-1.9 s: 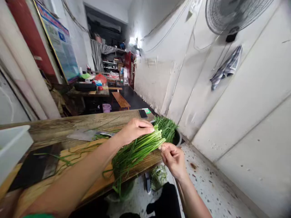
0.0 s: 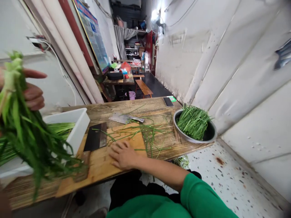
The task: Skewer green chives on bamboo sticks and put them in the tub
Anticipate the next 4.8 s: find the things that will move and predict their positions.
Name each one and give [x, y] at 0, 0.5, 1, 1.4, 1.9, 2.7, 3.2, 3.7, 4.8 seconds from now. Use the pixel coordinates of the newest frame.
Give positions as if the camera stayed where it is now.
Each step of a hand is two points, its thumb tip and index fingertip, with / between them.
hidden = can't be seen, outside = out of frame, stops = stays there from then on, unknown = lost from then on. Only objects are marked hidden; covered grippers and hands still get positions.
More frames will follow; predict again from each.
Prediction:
chives on a bamboo skewer: [72, 133] [79, 157] [90, 151] stops
loose chive scraps: [145, 131] [152, 128] [150, 128] [142, 114] [135, 116] [152, 126] [151, 125] [161, 100] [148, 110]
right hand: [111, 162]/[108, 153] [149, 118]/[150, 118] [147, 135]/[147, 125] [144, 113]/[145, 111] [138, 114]/[136, 113] [164, 130]/[154, 118] [158, 125]/[155, 124] [167, 103]/[165, 101] [146, 113]/[144, 111]

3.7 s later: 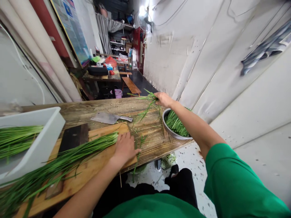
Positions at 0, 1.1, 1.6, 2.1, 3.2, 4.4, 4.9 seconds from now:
loose chive scraps: [150, 100] [138, 109] [113, 95] [109, 94] [120, 118] [134, 127] [133, 130]
left hand: [140, 146]/[133, 139] [136, 99]/[139, 104] [115, 89]/[117, 97] [111, 93]/[111, 99] [119, 102]/[119, 109] [134, 117]/[133, 122] [136, 120]/[135, 125]
right hand: [157, 102]/[154, 101] [135, 113]/[133, 111] [150, 110]/[151, 108] [146, 112]/[147, 111] [142, 128]/[141, 130] [154, 131]/[156, 125] unknown

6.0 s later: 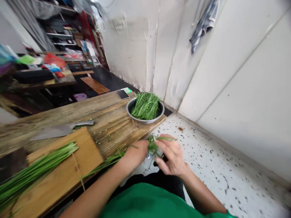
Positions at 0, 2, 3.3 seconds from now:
right hand: [155, 155]/[154, 140] [164, 153]/[163, 155] [112, 169]/[112, 170]

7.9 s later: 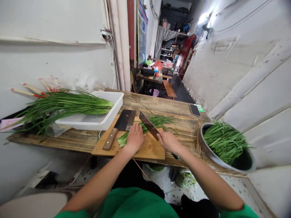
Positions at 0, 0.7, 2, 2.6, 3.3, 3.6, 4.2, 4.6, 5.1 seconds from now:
chives on a bamboo skewer: [143, 128] [142, 128] [142, 128] [136, 131] [131, 129] [150, 129] [164, 98] [158, 102] [158, 102]
steel cleaver with metal handle: [151, 128] [150, 131] [178, 125] [178, 130] stops
right hand: [158, 135]/[158, 136] [155, 137]/[156, 138] [179, 136]/[181, 131] [137, 165]/[134, 166] [157, 169]/[152, 170] [166, 159]/[161, 161] [166, 106]/[165, 108] [158, 111]/[160, 112] [178, 142]/[179, 140]

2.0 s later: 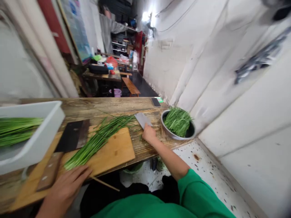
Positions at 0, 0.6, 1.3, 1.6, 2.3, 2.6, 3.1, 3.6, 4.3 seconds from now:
chives on a bamboo skewer: [96, 143] [91, 147] [79, 148] [111, 138] [125, 99] [119, 105] stops
right hand: [147, 132]/[148, 127] [101, 185]/[97, 188] [119, 178]/[115, 181] [131, 161]/[129, 166] [127, 108]/[128, 110] [120, 115]/[123, 115] [147, 138]/[149, 136] [144, 135]/[148, 136] [147, 132]/[150, 133]

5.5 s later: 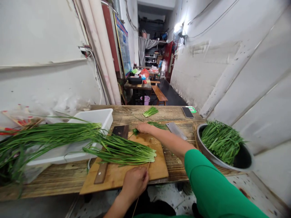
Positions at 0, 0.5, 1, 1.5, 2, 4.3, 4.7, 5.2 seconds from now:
steel cleaver with metal handle: [176, 131] [176, 131] [176, 131] [177, 135] [166, 137] [165, 123] [178, 139] [180, 141]
bunch of cut chive leaves: [150, 127] [183, 130] [223, 134] hidden hidden hidden hidden hidden
chives on a bamboo skewer: [123, 151] [126, 148] [129, 145] [122, 150] [122, 152] [122, 152] [124, 152] [163, 123]

